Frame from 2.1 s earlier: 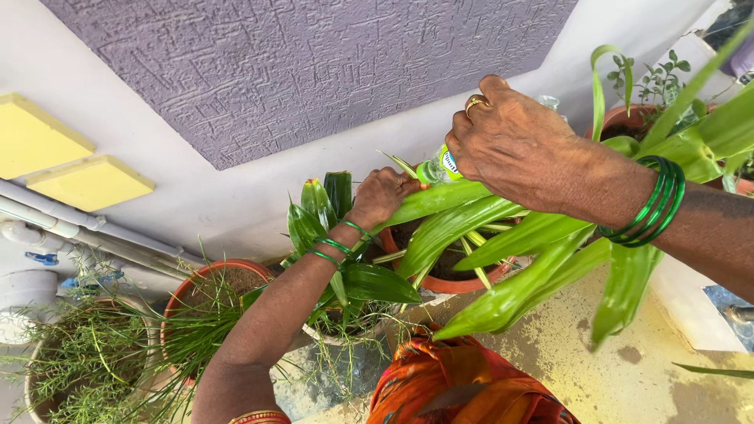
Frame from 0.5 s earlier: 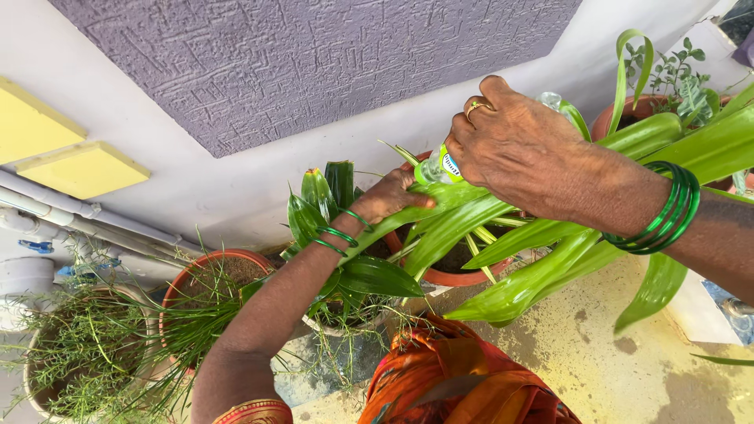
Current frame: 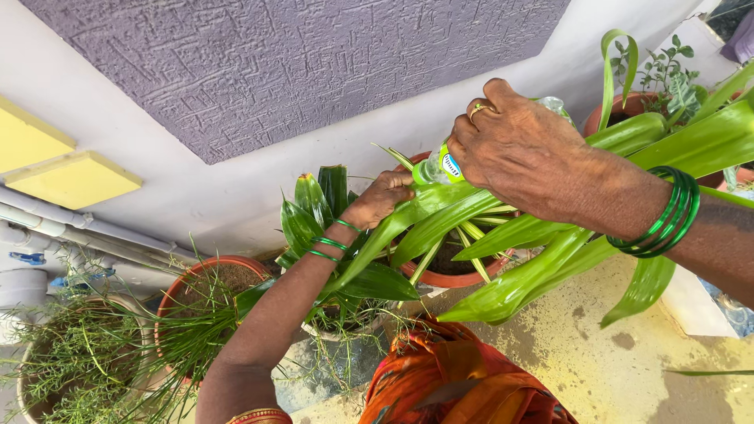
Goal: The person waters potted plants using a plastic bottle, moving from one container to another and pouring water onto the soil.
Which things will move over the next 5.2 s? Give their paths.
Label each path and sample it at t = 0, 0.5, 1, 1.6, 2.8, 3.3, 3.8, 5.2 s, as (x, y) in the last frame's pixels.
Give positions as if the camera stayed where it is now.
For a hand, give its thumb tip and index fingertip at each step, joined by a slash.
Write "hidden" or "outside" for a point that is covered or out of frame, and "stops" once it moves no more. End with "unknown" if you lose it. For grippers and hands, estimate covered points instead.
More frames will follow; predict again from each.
clear plastic bottle with green label: (485, 144) (472, 153) (435, 152) (407, 166) (383, 144) (581, 130) (605, 165) (566, 182)
green bottle cap: (419, 174) (412, 188) (378, 190) (355, 205) (333, 192) (504, 148) (525, 176) hidden
left hand: (415, 192)/(427, 182) (434, 206)/(433, 171) (414, 209)/(386, 204) (370, 233)/(358, 225) (303, 210)/(310, 213) (333, 198)/(317, 213) (447, 229)/(468, 208) (533, 220)/(537, 150)
right hand: (489, 160)/(487, 141) (476, 169)/(472, 148) (430, 173)/(433, 150) (406, 185)/(404, 165) (373, 165)/(391, 151) (588, 128)/(593, 107) (598, 168)/(619, 152) (554, 190)/(570, 172)

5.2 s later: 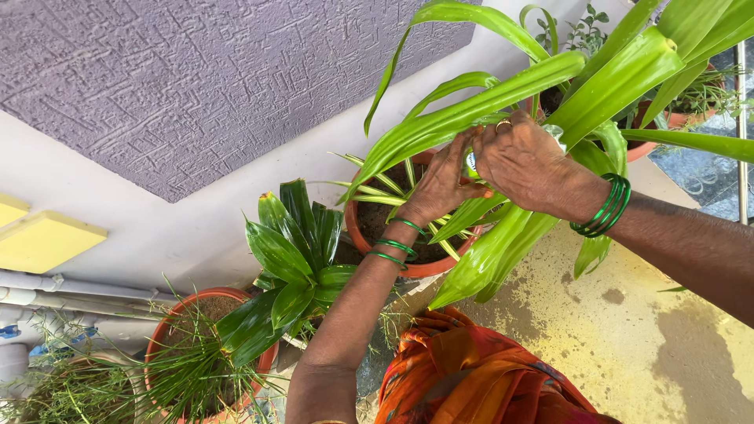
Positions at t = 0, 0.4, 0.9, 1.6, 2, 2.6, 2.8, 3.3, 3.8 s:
clear plastic bottle with green label: (509, 153) (499, 142) (504, 147) (498, 153) (497, 165) (508, 163) (510, 166) (529, 177) (538, 173)
green bottle cap: hidden hidden hidden hidden hidden hidden (443, 175) (468, 184) (477, 175)
left hand: (490, 195)/(478, 128) (488, 173)/(468, 120) (495, 172)/(489, 120) (490, 181)/(484, 127) (498, 193)/(495, 147) (505, 191)/(489, 138) (505, 172)/(490, 140) (522, 184)/(513, 148) (531, 190)/(525, 142)
right hand: (498, 163)/(508, 144) (501, 145)/(513, 127) (509, 154)/(527, 147) (496, 154)/(513, 133) (497, 170)/(523, 170) (510, 187)/(539, 164) (507, 192)/(534, 163) (538, 172)/(540, 163) (547, 189)/(555, 163)

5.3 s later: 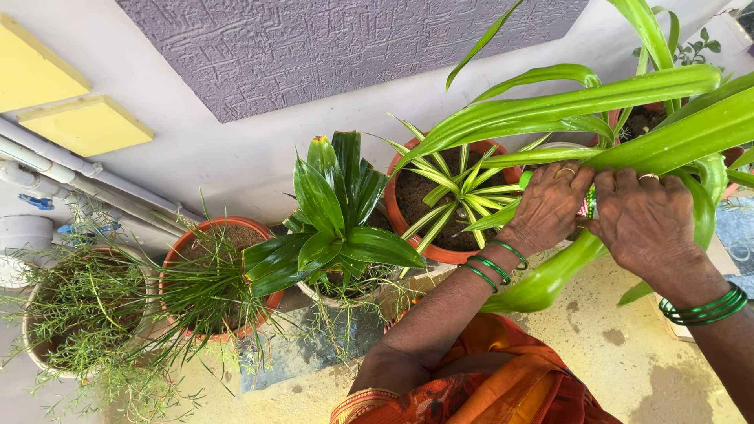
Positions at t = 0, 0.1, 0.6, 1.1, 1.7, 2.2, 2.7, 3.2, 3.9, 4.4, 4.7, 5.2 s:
clear plastic bottle with green label: (591, 198) (590, 198) (583, 205) (585, 193) (565, 191) (437, 182) (329, 286) (285, 394) outside outside outside outside
green bottle cap: (525, 180) (526, 180) (521, 191) (517, 179) (498, 175) (403, 146) (324, 277) (264, 421) outside outside outside outside
left hand: (581, 214)/(592, 164) (582, 216)/(591, 161) (570, 216)/(582, 177) (588, 215)/(587, 151) (557, 206)/(559, 164) (453, 171)/(432, 148) (351, 271)/(305, 259) (311, 372)/(255, 378) outside outside outside outside
right hand: (589, 223)/(613, 181) (585, 222)/(613, 184) (586, 222)/(607, 195) (587, 217)/(612, 181) (572, 211)/(584, 176) (446, 222)/(460, 169) (337, 303)/(309, 257) outside/(242, 417) outside outside outside outside

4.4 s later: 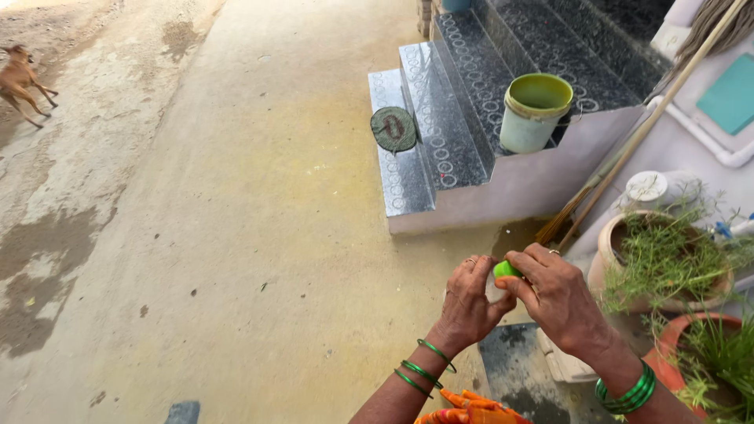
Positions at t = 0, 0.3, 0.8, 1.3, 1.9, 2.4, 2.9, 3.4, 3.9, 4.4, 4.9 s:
clear plastic bottle with green label: (496, 286) (510, 251) (526, 214) (606, 319) outside outside outside outside outside outside outside
green bottle cap: (507, 271) (519, 232) (538, 191) (627, 304) outside outside outside outside outside outside outside
left hand: (514, 291)/(498, 265) (531, 260)/(521, 229) (538, 228)/(541, 198) (614, 339)/(633, 306) outside outside outside outside outside outside outside
right hand: (502, 282)/(508, 259) (523, 243)/(513, 214) (533, 205)/(540, 171) (618, 322)/(638, 289) outside outside outside outside outside outside outside

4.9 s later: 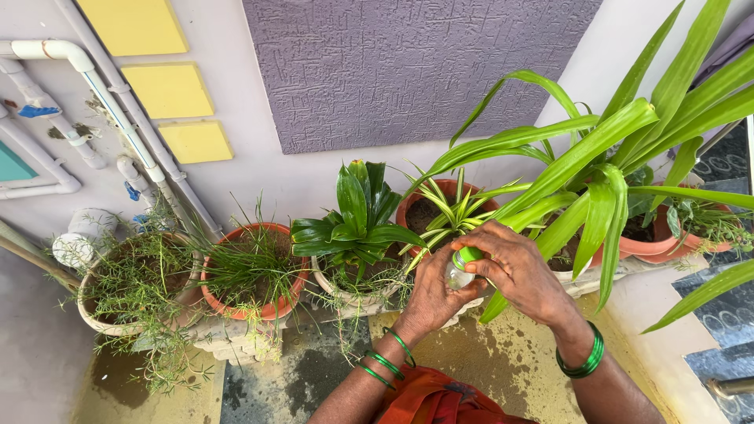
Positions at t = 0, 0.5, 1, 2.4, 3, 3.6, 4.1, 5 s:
clear plastic bottle with green label: (459, 273) (463, 276) (487, 309) (556, 300) (550, 232) (549, 202) (538, 191) (529, 192)
green bottle cap: (469, 254) (493, 254) (519, 304) (571, 331) hidden hidden hidden hidden
left hand: (483, 286)/(463, 245) (482, 290)/(468, 259) (502, 324)/(487, 278) (562, 339)/(537, 281) (549, 282)/(536, 237) (561, 256)/(546, 209) (546, 246)/(532, 209) (540, 244)/(518, 208)
right hand: (469, 265)/(462, 242) (498, 259)/(484, 243) (491, 302)/(489, 285) (537, 330)/(552, 301) (549, 255)/(571, 230) (561, 206)/(567, 200) (548, 202)/(554, 184) (534, 199)/(539, 190)

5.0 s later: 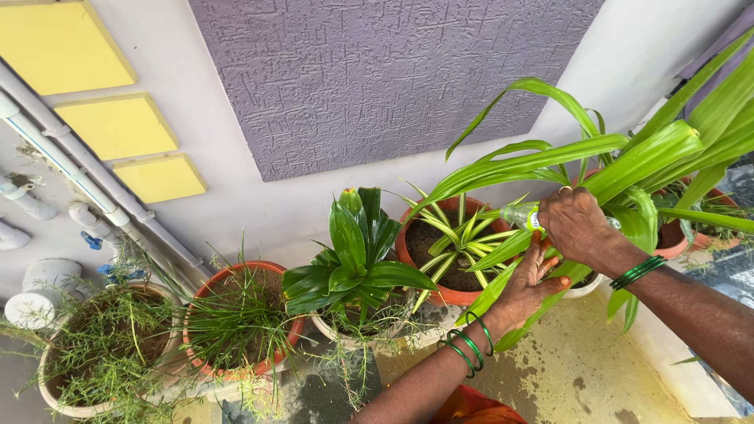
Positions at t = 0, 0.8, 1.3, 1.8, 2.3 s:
clear plastic bottle with green label: (549, 219) (543, 224) (528, 222) (487, 221) (450, 246)
left hand: (567, 283)/(535, 233) (554, 277)/(524, 230) (532, 256)/(498, 225) (470, 218)/(476, 227) (440, 235)/(439, 237)
right hand: (556, 228)/(560, 217) (551, 231)/(560, 228) (532, 223)/(537, 222) (496, 238)/(497, 216) (452, 267)/(445, 227)

